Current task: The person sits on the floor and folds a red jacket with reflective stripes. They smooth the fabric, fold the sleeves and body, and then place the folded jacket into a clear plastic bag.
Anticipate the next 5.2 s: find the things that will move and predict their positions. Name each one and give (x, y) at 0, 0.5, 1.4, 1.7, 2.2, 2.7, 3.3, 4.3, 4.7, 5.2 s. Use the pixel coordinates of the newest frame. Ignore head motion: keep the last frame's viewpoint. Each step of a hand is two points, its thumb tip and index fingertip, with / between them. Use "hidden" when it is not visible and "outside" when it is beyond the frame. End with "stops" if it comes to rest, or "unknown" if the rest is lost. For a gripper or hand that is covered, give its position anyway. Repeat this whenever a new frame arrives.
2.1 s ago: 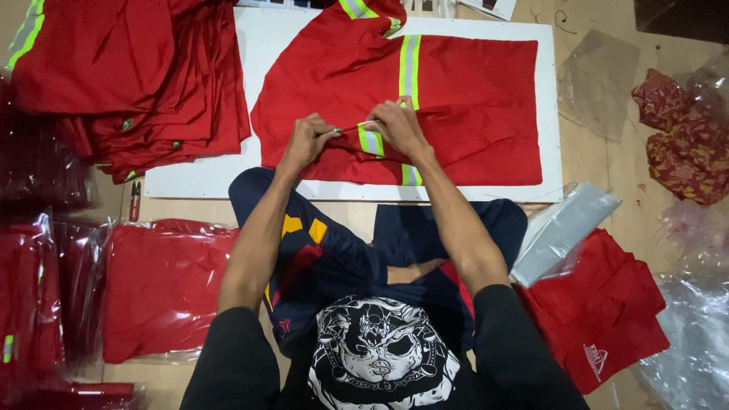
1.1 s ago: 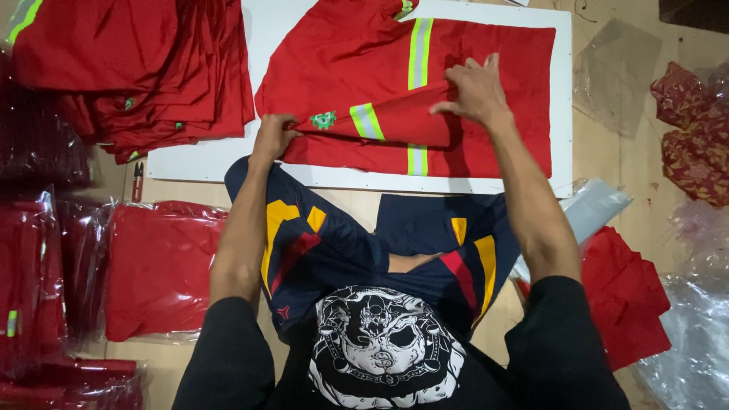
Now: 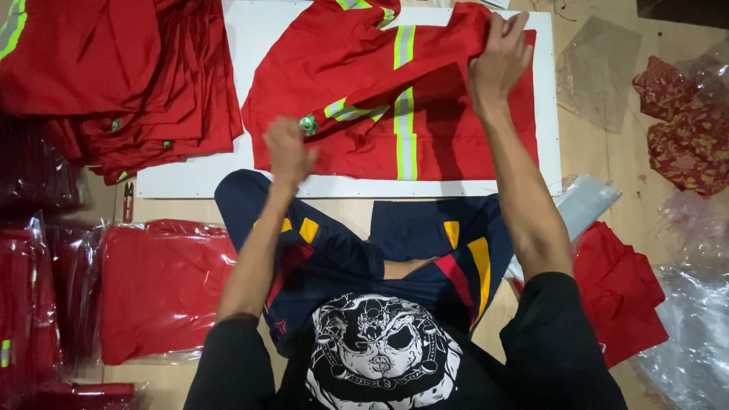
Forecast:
left hand: (311, 149)/(300, 126) (354, 144)/(347, 144) (299, 134)/(303, 119) (300, 146)/(302, 123) (307, 137)/(311, 114) (299, 146)/(301, 112) (321, 142)/(308, 129) (287, 137)/(288, 132) (237, 122)/(240, 118) (277, 152)/(271, 142)
right hand: (497, 51)/(494, 17) (453, 18)/(440, 9) (498, 138)/(522, 99) (495, 150)/(505, 139) (491, 135)/(503, 119) (482, 140)/(496, 130) (501, 146)/(514, 127) (444, 159)/(444, 140) (441, 159)/(444, 141) (431, 168)/(434, 148)

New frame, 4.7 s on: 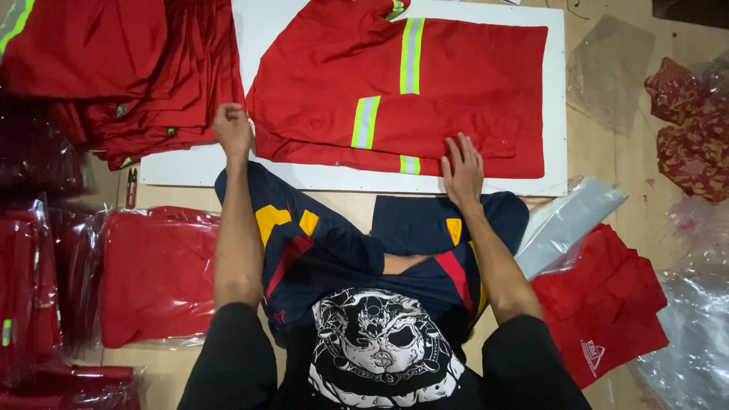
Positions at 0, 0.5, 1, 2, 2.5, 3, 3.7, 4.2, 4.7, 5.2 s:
red jacket with reflective stripes: (398, 95) (397, 94) (397, 95) (396, 92) (396, 93) (396, 92) (397, 90) (397, 91) (398, 90) (395, 112)
left hand: (239, 112)/(242, 108) (279, 143)/(273, 134) (275, 151)/(260, 128) (356, 116)/(345, 105) (358, 122)/(355, 103) (356, 112)/(347, 93) (367, 119)/(367, 93) (369, 141)/(362, 114) (355, 134)/(343, 107) (348, 164)/(341, 137)
right hand: (443, 156)/(447, 137) (433, 165)/(436, 145) (445, 158)/(441, 142) (444, 128)/(450, 100) (447, 135)/(451, 117) (448, 138)/(451, 118) (452, 127)/(465, 110) (472, 140)/(492, 126) (459, 145)/(479, 126) (460, 171)/(478, 151)

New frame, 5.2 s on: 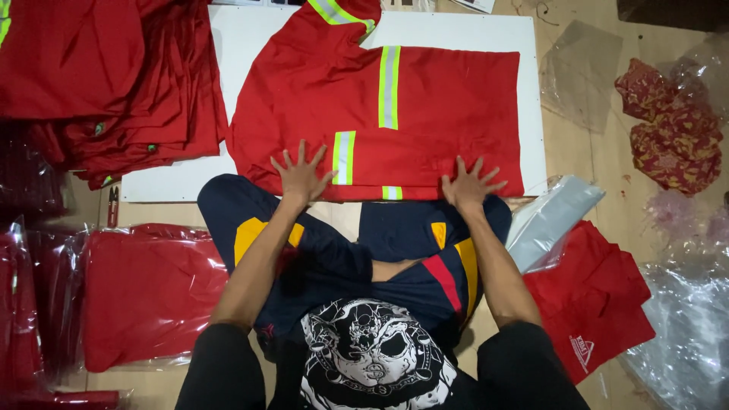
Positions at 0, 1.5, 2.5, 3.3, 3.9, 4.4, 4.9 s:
red jacket with reflective stripes: (377, 121) (377, 125) (382, 130) stops
left hand: (333, 172)/(326, 147) (308, 110)/(295, 102) (346, 64)/(365, 49) (313, 63)/(309, 62) (323, 158)/(321, 142) (347, 151)/(328, 158) (335, 99)/(331, 89)
right hand: (444, 175)/(460, 155) (436, 125)/(450, 115) (421, 88)/(423, 49) (495, 100)/(495, 96) (510, 110)/(516, 111) (471, 110)/(479, 107) (497, 97)/(488, 105)

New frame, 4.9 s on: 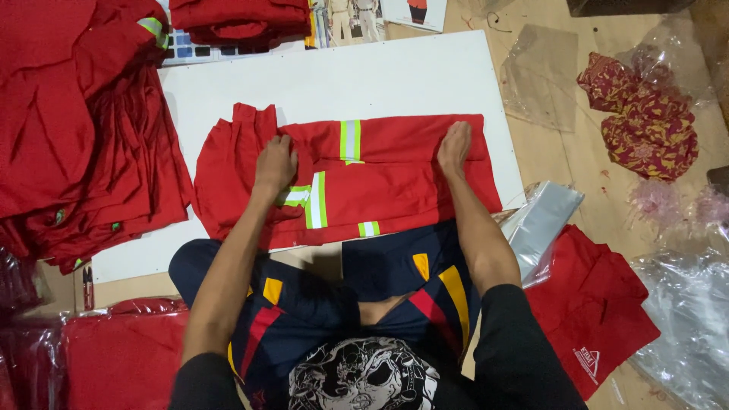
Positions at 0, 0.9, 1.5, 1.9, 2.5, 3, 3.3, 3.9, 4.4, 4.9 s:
left hand: (295, 152)/(290, 143) (297, 173)/(293, 155) (300, 179)/(295, 157) (298, 180)/(294, 160) (316, 182)/(314, 154) (248, 161)/(255, 139) (236, 156)/(235, 142) (218, 161)/(223, 147) (204, 146)/(206, 137) (206, 153)/(218, 147)
right hand: (460, 123)/(452, 131) (390, 133)/(391, 136) (399, 132)/(399, 134) (416, 151)/(415, 156) (350, 154)/(357, 129) (377, 192)/(385, 182) (420, 120)/(453, 123) (384, 163)/(392, 142) (366, 193)/(349, 183) (340, 246)/(317, 228)

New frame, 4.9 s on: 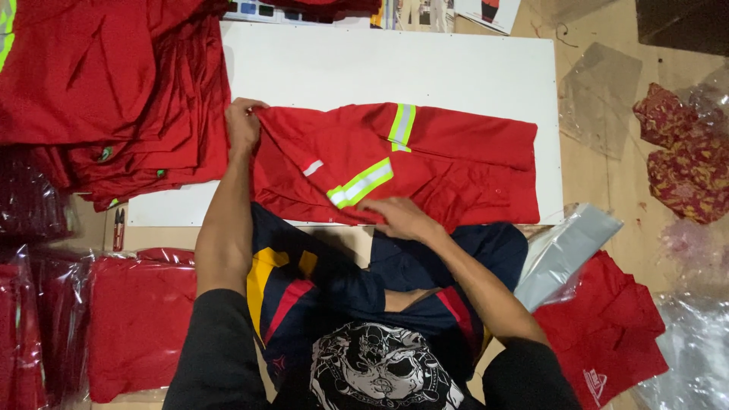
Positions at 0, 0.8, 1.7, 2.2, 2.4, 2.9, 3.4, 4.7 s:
left hand: (255, 111)/(268, 107) (358, 161)/(363, 155) (353, 154)/(353, 142) (352, 158)/(350, 150) (356, 156)/(354, 148) (358, 136)/(351, 115) (355, 149)/(348, 121) (353, 141)/(354, 117)
right hand: (377, 228)/(358, 206) (334, 231)/(322, 224) (431, 154)/(428, 154) (444, 146)/(442, 149) (462, 143)/(455, 139) (479, 152)/(504, 145) (490, 133)/(514, 120) (420, 146)/(429, 125)

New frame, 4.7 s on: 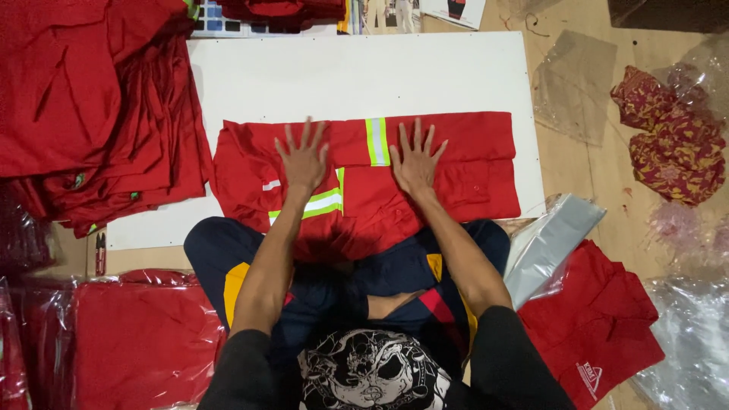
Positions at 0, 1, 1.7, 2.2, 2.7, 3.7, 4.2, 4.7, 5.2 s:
left hand: (326, 147)/(324, 123) (238, 129)/(230, 120) (240, 152)/(256, 144) (254, 166)/(261, 159) (248, 160)/(258, 158) (274, 182)/(272, 161) (274, 174)/(274, 165) (265, 156)/(266, 154) (307, 155)/(303, 136)
right hand: (392, 147)/(401, 125) (280, 234)/(292, 209) (309, 251)/(314, 246) (330, 257)/(323, 244) (397, 185)/(399, 184) (398, 195)/(398, 186) (408, 190)/(404, 178) (458, 189)/(470, 169) (476, 155)/(498, 147)

